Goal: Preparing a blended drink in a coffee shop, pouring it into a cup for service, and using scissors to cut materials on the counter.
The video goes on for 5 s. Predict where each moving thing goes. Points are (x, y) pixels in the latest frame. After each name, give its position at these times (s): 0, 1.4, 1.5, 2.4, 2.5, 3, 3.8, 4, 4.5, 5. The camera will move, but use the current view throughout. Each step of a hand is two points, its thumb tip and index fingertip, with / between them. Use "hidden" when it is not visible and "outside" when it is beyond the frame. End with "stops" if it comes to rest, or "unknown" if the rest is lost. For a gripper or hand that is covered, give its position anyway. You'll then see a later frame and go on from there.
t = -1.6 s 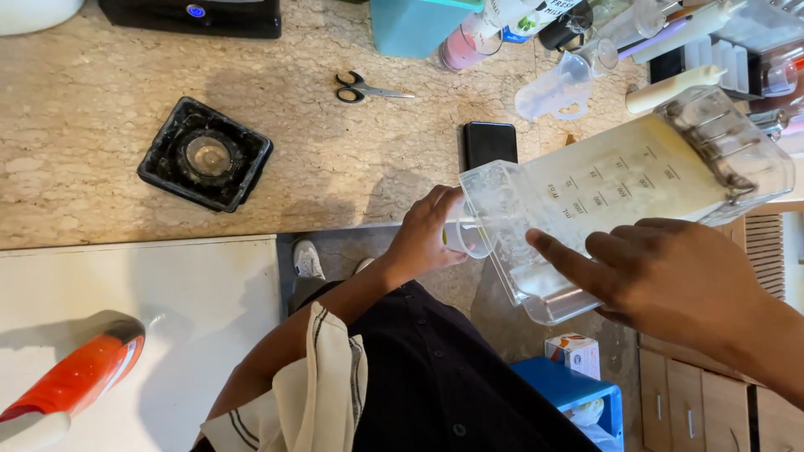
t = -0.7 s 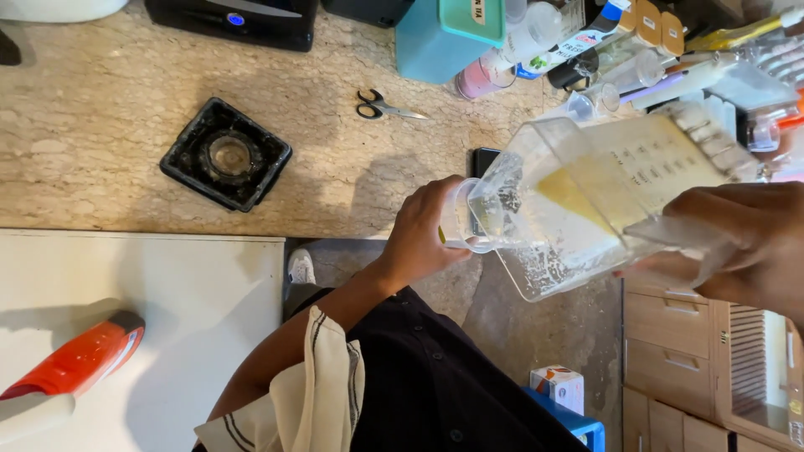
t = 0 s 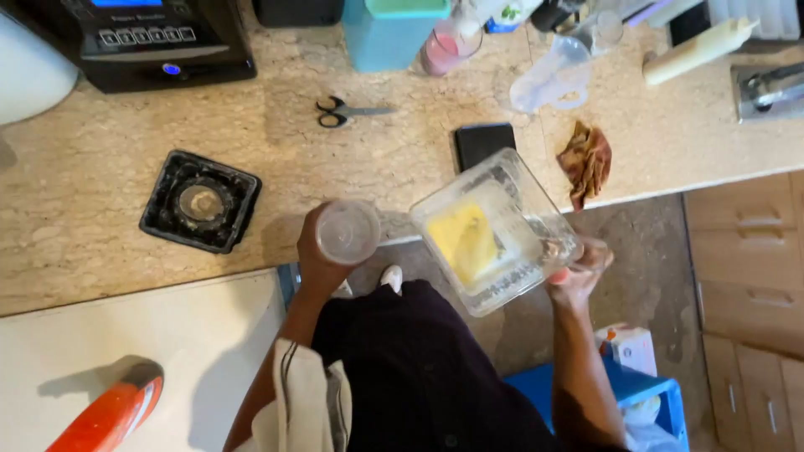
clear plastic blender jar: (492, 232) (546, 142) (531, 133) (538, 140) (539, 145) (535, 146) (524, 140) (521, 139) (523, 149) (525, 147)
clear plastic cup with green logo: (347, 232) (449, 198) (435, 187) (446, 192) (446, 199) (441, 197) (440, 190) (433, 192) stops
left hand: (379, 240)/(333, 198) (456, 222)/(428, 162) (454, 221)/(426, 161) (460, 223)/(426, 166) (460, 223)/(426, 168) (459, 220)/(419, 161) (454, 226)/(421, 164) (451, 222)/(418, 164) (448, 221)/(416, 164) (445, 212)/(413, 160)
right hand: (536, 262)/(560, 248) (576, 222)/(562, 235) (575, 219)/(559, 226) (559, 228)/(548, 247) (550, 234)/(546, 250) (552, 236)/(547, 246) (551, 232)/(540, 250) (549, 236)/(543, 243) (548, 223)/(537, 250) (567, 233)/(547, 261)

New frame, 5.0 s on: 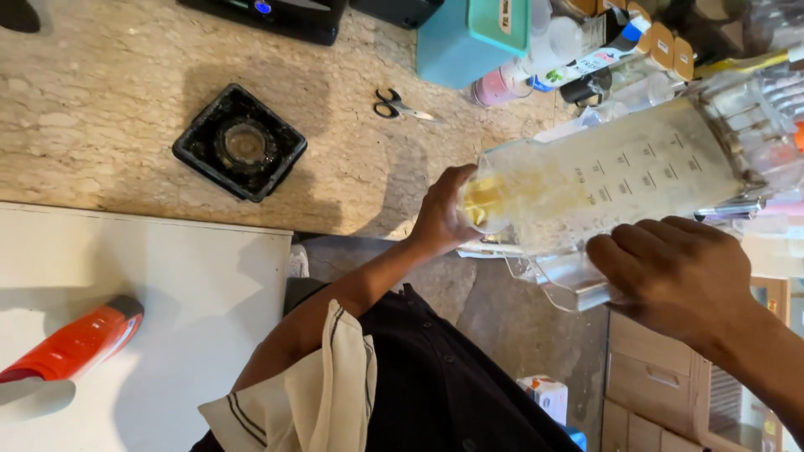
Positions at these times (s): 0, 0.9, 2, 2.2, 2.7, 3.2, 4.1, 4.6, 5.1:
clear plastic blender jar: (626, 176) (629, 190) (603, 218) (596, 228) (677, 212) (667, 205) (616, 198) (553, 271) (546, 276)
clear plastic cup with green logo: (482, 201) (482, 197) (480, 195) (486, 203) (502, 204) (497, 203) (473, 184) (428, 182) (422, 184)
left hand: (484, 226)/(475, 170) (490, 223)/(476, 169) (487, 222)/(473, 162) (495, 230)/(484, 169) (504, 226)/(504, 171) (492, 225)/(495, 166) (485, 219)/(469, 148) (443, 211)/(431, 144) (446, 203)/(416, 157)
right hand: (642, 254)/(621, 274) (612, 251)/(615, 284) (612, 270)/(661, 275) (641, 281)/(688, 283) (635, 271)/(668, 306) (618, 271)/(646, 300) (675, 273)/(676, 272) (613, 322)/(613, 307) (565, 317)/(588, 329)

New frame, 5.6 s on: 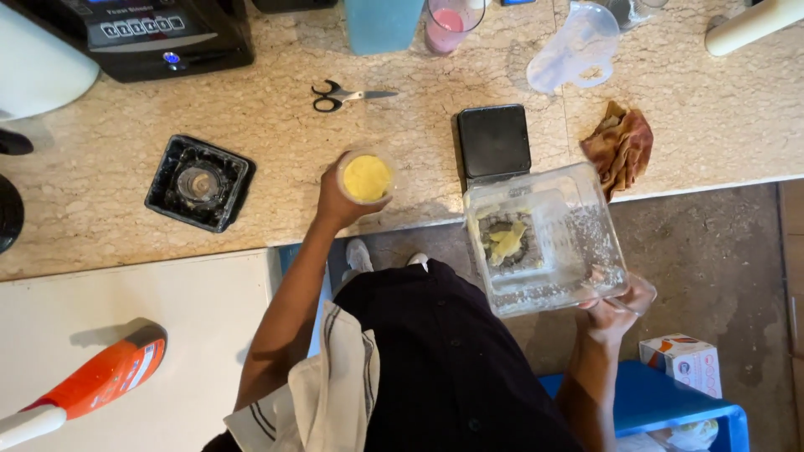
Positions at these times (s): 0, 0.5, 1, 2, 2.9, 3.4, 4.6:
clear plastic blender jar: (543, 239) (549, 240) (528, 233) (500, 225) (468, 209) (486, 250) outside
clear plastic cup with green logo: (366, 177) (354, 166) (378, 171) (357, 160) stops
black square blender lid: (200, 183) (200, 183) (200, 183) (200, 183) (187, 168) (206, 212) outside
left hand: (386, 205)/(365, 155) (396, 167)/(339, 150) (393, 192)/(362, 150) (266, 224)/(248, 225) (171, 206)/(178, 209) (195, 258)/(198, 246) outside
right hand: (569, 298)/(597, 296) (577, 297)/(599, 291) (567, 288)/(584, 279) (528, 278)/(549, 276) (524, 255)/(542, 255) (529, 311)/(548, 297) outside

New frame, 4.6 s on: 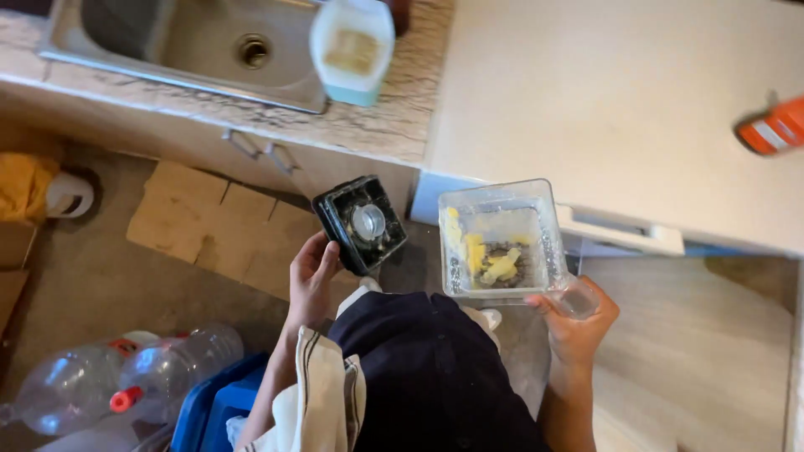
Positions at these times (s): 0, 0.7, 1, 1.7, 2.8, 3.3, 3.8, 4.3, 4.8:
clear plastic blender jar: (501, 242) outside outside (265, 9) (265, 9) hidden hidden hidden hidden
black square blender lid: (362, 223) (116, 198) (23, 70) outside (209, 26) hidden hidden hidden hidden
left hand: (338, 240)/(341, 229) (156, 242)/(154, 237) (90, 148)/(92, 140) (176, 27)/(185, 38) (357, 231)/(369, 234) (541, 315)/(542, 315) outside outside outside
right hand: (516, 291)/(553, 301) (261, 5)/(280, 28) outside (237, 28)/(269, 20) (380, 270)/(394, 262) (468, 410)/(469, 405) outside outside outside

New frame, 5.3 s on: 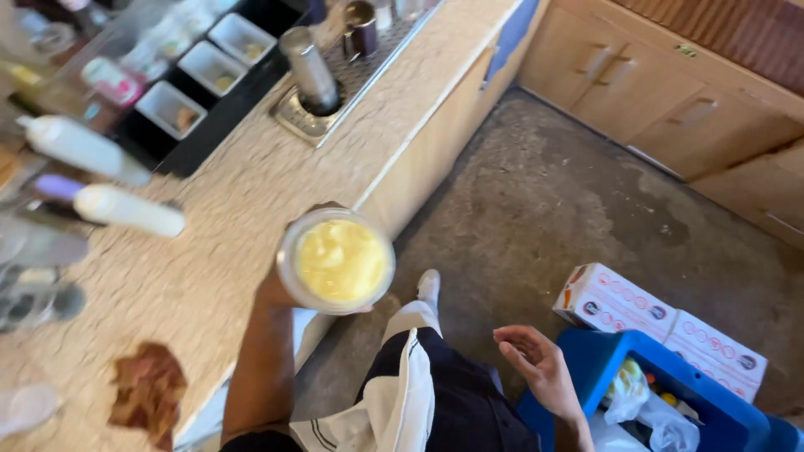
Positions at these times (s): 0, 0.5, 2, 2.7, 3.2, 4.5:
clear plastic cup with green logo: (335, 260) (640, 138) outside outside outside outside
left hand: (354, 318)/(355, 221) (651, 141)/(654, 115) outside outside outside outside
right hand: (501, 348)/(495, 339) (634, 168)/(659, 143) outside outside outside outside

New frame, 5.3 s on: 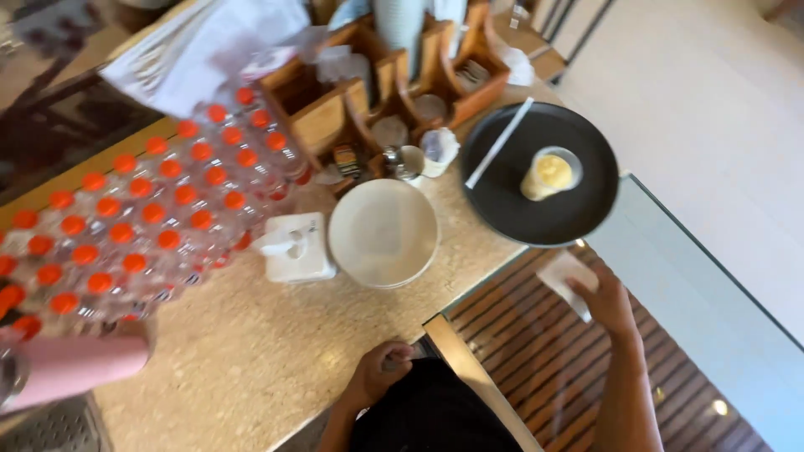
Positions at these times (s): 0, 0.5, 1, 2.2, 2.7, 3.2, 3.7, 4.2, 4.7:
white paper receipt: (568, 281) (589, 191) (584, 214) hidden hidden hidden hidden hidden hidden
left hand: (410, 363)/(412, 352) (414, 352)/(414, 348) (419, 387)/(422, 371) outside unknown
right hand: (571, 278)/(580, 274) (579, 206)/(613, 193) (458, 321)/(464, 299) outside outside outside outside outside outside

